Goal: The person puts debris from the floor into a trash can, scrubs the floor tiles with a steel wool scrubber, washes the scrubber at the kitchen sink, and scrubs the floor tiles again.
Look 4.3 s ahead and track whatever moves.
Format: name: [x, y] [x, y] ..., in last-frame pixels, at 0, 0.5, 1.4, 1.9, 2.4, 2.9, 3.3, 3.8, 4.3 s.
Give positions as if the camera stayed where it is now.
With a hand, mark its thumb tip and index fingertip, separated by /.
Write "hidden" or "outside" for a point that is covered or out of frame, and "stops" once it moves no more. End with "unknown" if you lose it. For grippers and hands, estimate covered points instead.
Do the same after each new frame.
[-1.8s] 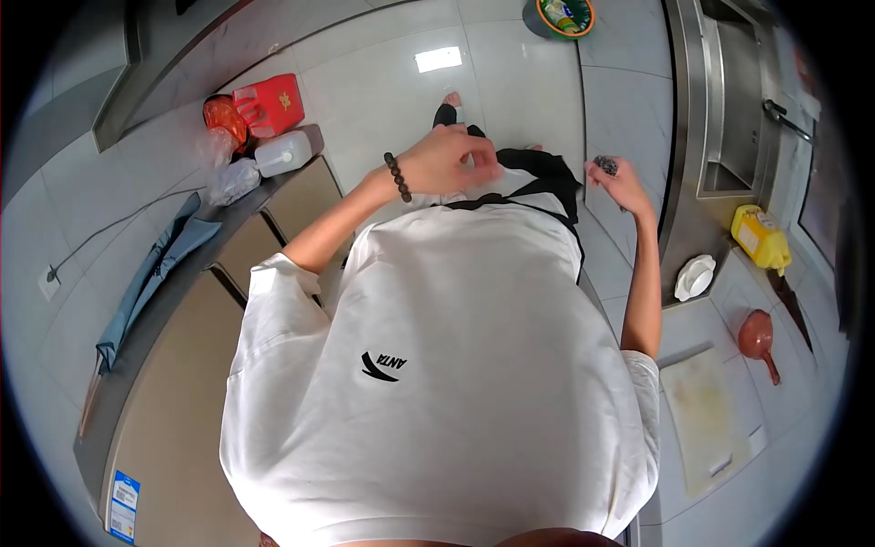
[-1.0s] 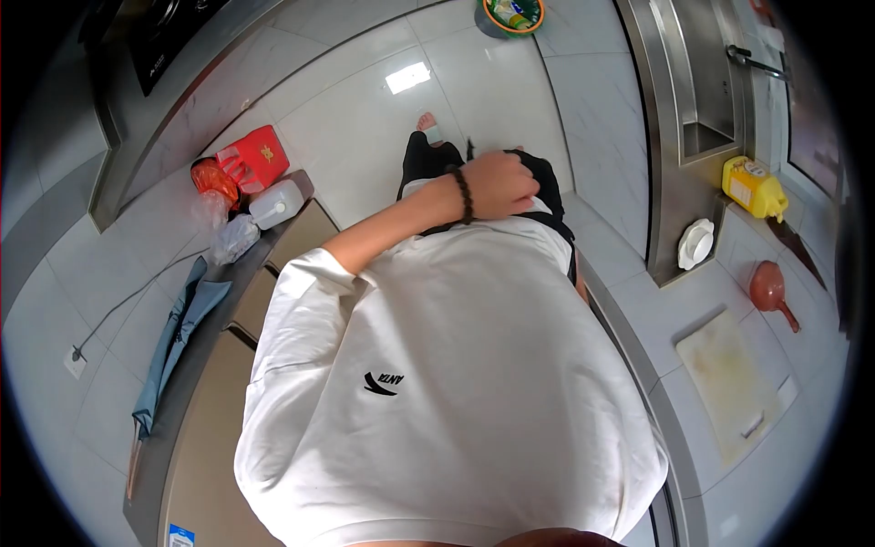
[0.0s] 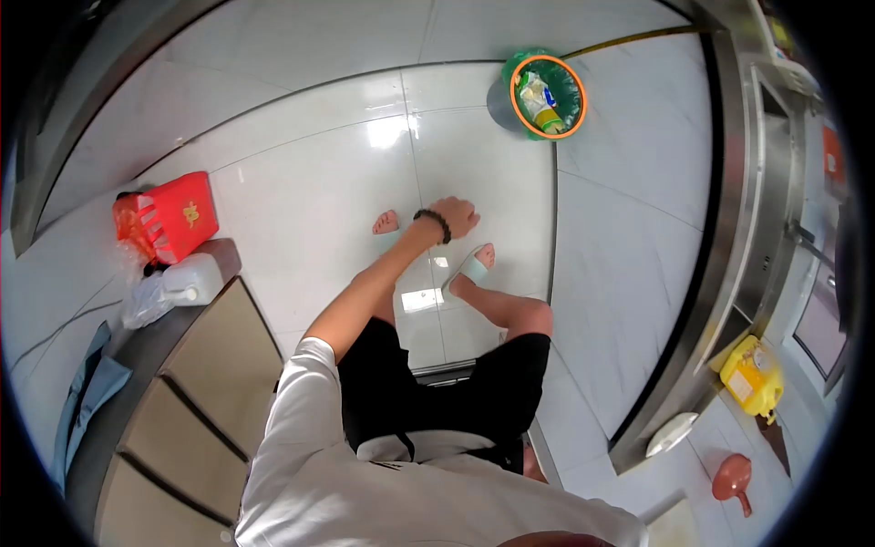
trash can with orange rim and green liner: [543, 96] [534, 109] [404, 143] [322, 160] stops
steel wool scrubber: hidden hidden [532, 232] [525, 196] [524, 210] [512, 213] stops
left hand: [477, 215]/[463, 222] [522, 110]/[507, 117] [360, 141]/[353, 145] [280, 127]/[271, 131] [444, 176]/[446, 168] [415, 223]/[413, 218] [397, 219]/[394, 214] [396, 210]/[396, 200] [394, 213]/[392, 203]
right hand: [525, 422]/[518, 426] [545, 371]/[539, 375] [526, 235]/[529, 225] [520, 202]/[524, 193] [521, 210]/[527, 199] [521, 124]/[522, 113] [511, 64]/[514, 53] [503, 65]/[507, 57] [493, 62]/[498, 58]

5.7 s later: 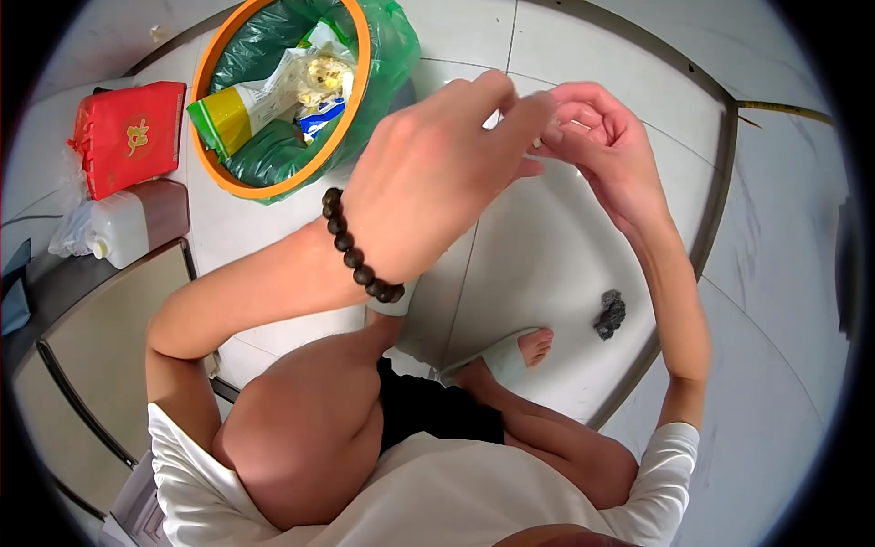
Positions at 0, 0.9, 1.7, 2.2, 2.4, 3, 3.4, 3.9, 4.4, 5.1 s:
left hand: [501, 154]/[533, 110] [257, 33]/[257, 10] [470, 114]/[465, 106] [236, 103]/[272, 20] [272, 31]/outside [447, 206]/[476, 177] [449, 190]/[466, 167] [442, 192]/[456, 169] stops
right hand: [552, 131]/[542, 102] [651, 103]/[588, 88] [674, 118]/[580, 99] [653, 106]/[600, 101] [620, 121]/[608, 122] [686, 99]/[688, 84] [687, 90]/[688, 78] [690, 79]/[697, 80] [692, 75]/[701, 82] [699, 80]/[690, 80]

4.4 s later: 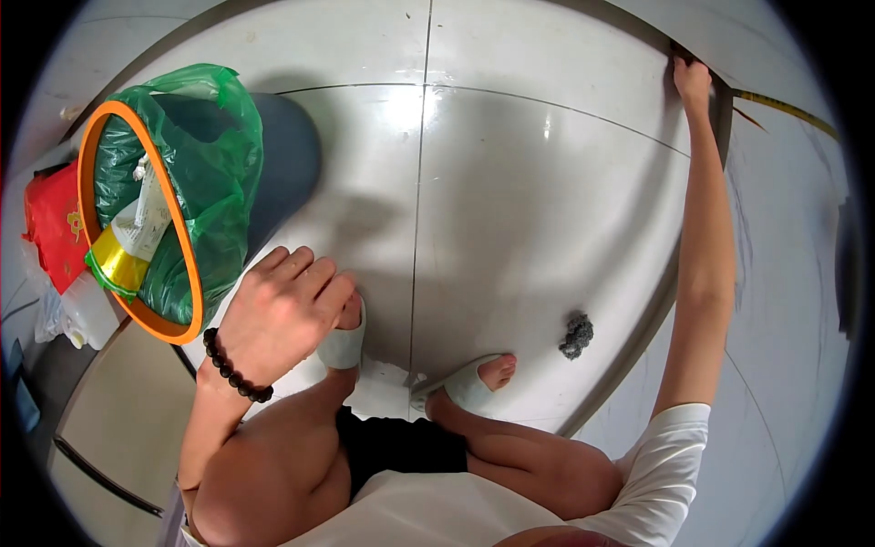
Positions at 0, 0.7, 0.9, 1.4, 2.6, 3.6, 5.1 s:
left hand: [329, 311]/[336, 287] [336, 310]/[341, 288] [336, 313]/[340, 293] [322, 313]/[328, 291] [328, 299]/[335, 276] [329, 306]/[336, 283] [435, 429]/[449, 446]
right hand: [673, 51]/[684, 58] [684, 61]/[672, 60] [687, 72]/[678, 67] [671, 51]/[682, 54] [672, 36]/[680, 28] [674, 49]/[684, 42] [510, 443]/[465, 429]

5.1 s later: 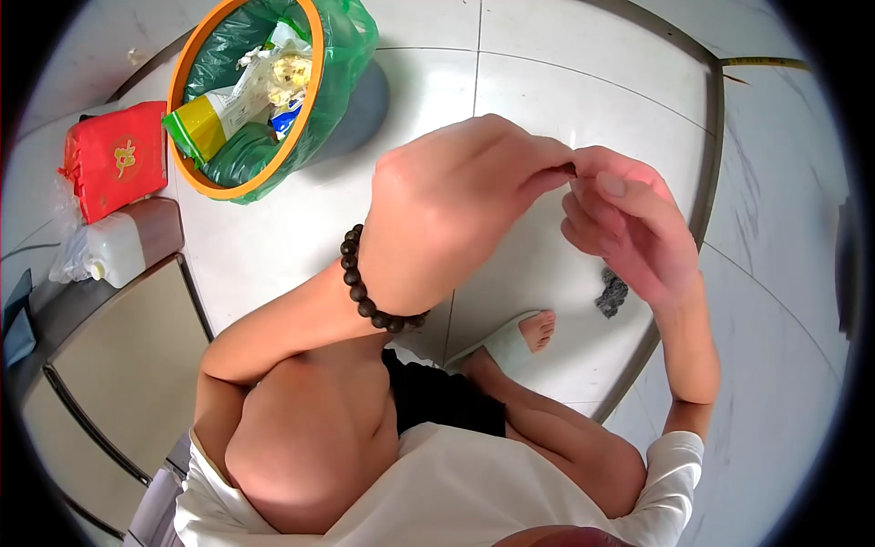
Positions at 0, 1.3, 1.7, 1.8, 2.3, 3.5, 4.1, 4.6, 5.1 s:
small reddish scrap of debris: [570, 170] [506, 225] [524, 252] [525, 257] [516, 289] hidden hidden hidden hidden
left hand: [540, 176]/[561, 156] [473, 234]/[495, 218] [490, 259]/[512, 238] [489, 262]/[511, 240] [481, 294]/[492, 269] [206, 86]/[203, 74] [445, 181]/[464, 164] [432, 172]/[449, 150] [434, 166]/[444, 146]
right hand: [604, 182]/[565, 175] [605, 232]/[559, 252] [641, 261]/[620, 303] [643, 265]/[623, 310] [625, 257]/[603, 292] [603, 153]/[590, 166] [673, 77]/[671, 69] [673, 42]/[679, 40] [671, 36]/[677, 38]

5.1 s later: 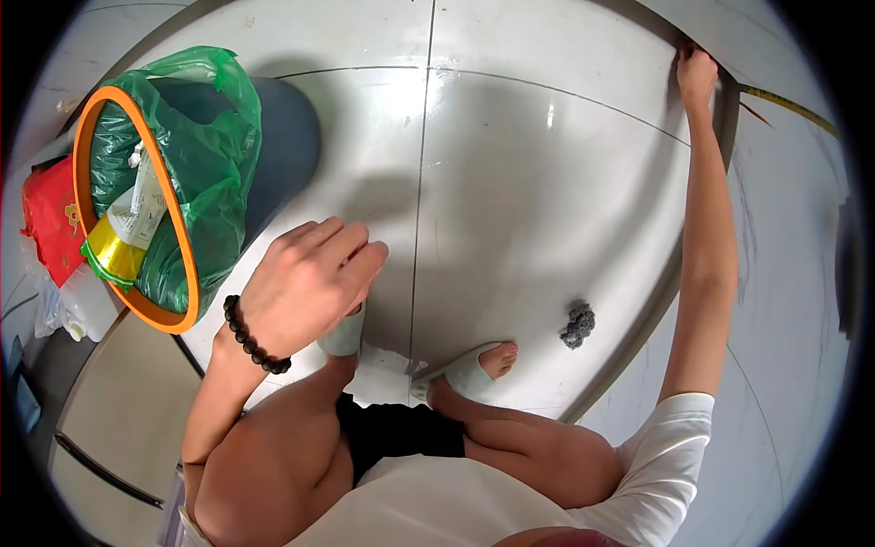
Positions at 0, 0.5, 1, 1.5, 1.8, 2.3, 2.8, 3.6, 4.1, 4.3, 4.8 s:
steel wool scrubber: [577, 323] [577, 323] [577, 323] [577, 323] [577, 323] [577, 323] [577, 323] [577, 323] [552, 320] [548, 312] [548, 311]
left hand: [355, 279]/[361, 264] [355, 280]/[356, 271] [361, 283]/[358, 277] [367, 289]/[366, 286] [408, 324]/[421, 319] [386, 414]/[380, 429] [94, 329]/[83, 310] [204, 421]/[190, 416] [410, 276]/[427, 269] [417, 266]/[429, 262] [409, 278]/[413, 281]
right hand: [679, 40]/[686, 42] [677, 44]/[686, 49] [677, 42]/[684, 49] [631, 93]/[622, 97] [503, 243]/[496, 260] [426, 402]/[410, 405] [423, 406]/[417, 410] [563, 296]/[581, 286] [549, 323]/[567, 313] [545, 317]/[562, 307] [544, 313]/[563, 301]

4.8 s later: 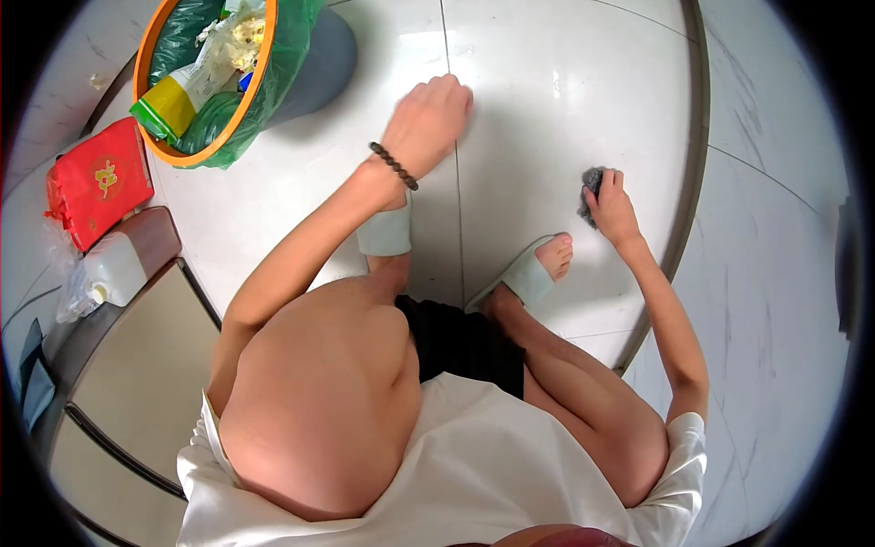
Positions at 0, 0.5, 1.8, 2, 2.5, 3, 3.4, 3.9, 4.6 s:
steel wool scrubber: [592, 189] [593, 177] [563, 153] [537, 121] [579, 78] hidden hidden hidden hidden
left hand: [454, 110]/[459, 107] [210, 33]/[199, 36] [466, 59]/[449, 44] [466, 88]/[452, 83] [313, 200]/[309, 210] [224, 454]/[241, 454] outside outside outside
right hand: [589, 190]/[604, 176] [589, 179]/[605, 165] [570, 168]/[570, 143] [549, 137]/[547, 113] [596, 97]/[593, 66] unknown

